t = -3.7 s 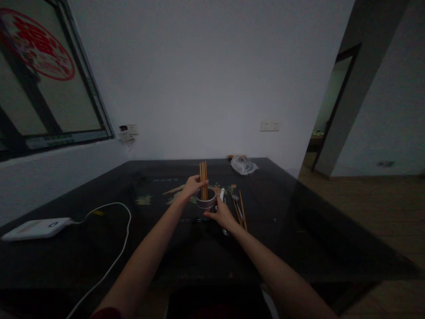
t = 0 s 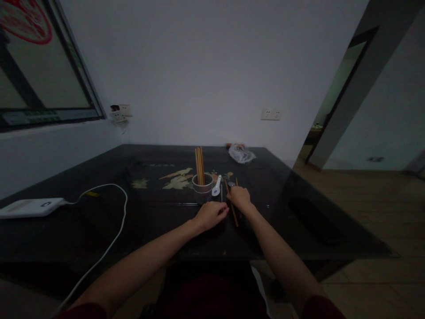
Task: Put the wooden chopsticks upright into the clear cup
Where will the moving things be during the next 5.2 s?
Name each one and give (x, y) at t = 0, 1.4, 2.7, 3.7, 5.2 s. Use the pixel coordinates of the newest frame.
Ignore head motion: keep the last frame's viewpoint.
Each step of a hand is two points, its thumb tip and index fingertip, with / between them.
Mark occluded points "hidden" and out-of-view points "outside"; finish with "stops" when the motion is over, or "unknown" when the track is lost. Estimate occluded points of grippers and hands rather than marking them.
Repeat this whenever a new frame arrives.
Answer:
wooden chopstick: (232, 204) (227, 196) (227, 194) (225, 187) (210, 180)
wooden chopstick: (238, 197) (238, 197) (239, 188) (226, 187) (216, 183)
left hand: (227, 210)/(226, 214) (226, 206)/(224, 213) (229, 206)/(224, 212) (225, 201)/(223, 206) (214, 201)/(218, 198)
right hand: (230, 193)/(231, 194) (233, 179)/(232, 186) (235, 179)/(238, 182) (224, 185)/(226, 183) (212, 189)/(212, 189)

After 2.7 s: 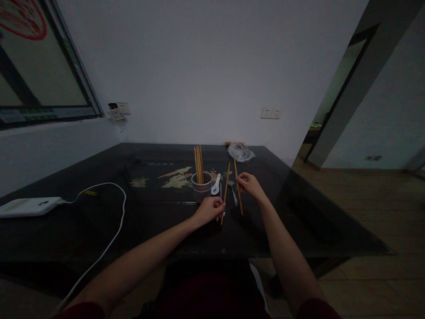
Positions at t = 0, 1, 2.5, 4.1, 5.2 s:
wooden chopstick: (226, 193) (223, 187) (211, 181) (213, 169) (203, 161)
wooden chopstick: (238, 187) (225, 186) (215, 182) (223, 172) (208, 162)
left hand: (228, 205)/(223, 211) (224, 200)/(222, 205) (213, 201)/(217, 197) unknown
right hand: (234, 178)/(237, 181) (223, 184)/(225, 182) (211, 188)/(212, 188) (221, 169)/(222, 172) (205, 158)/(206, 159)

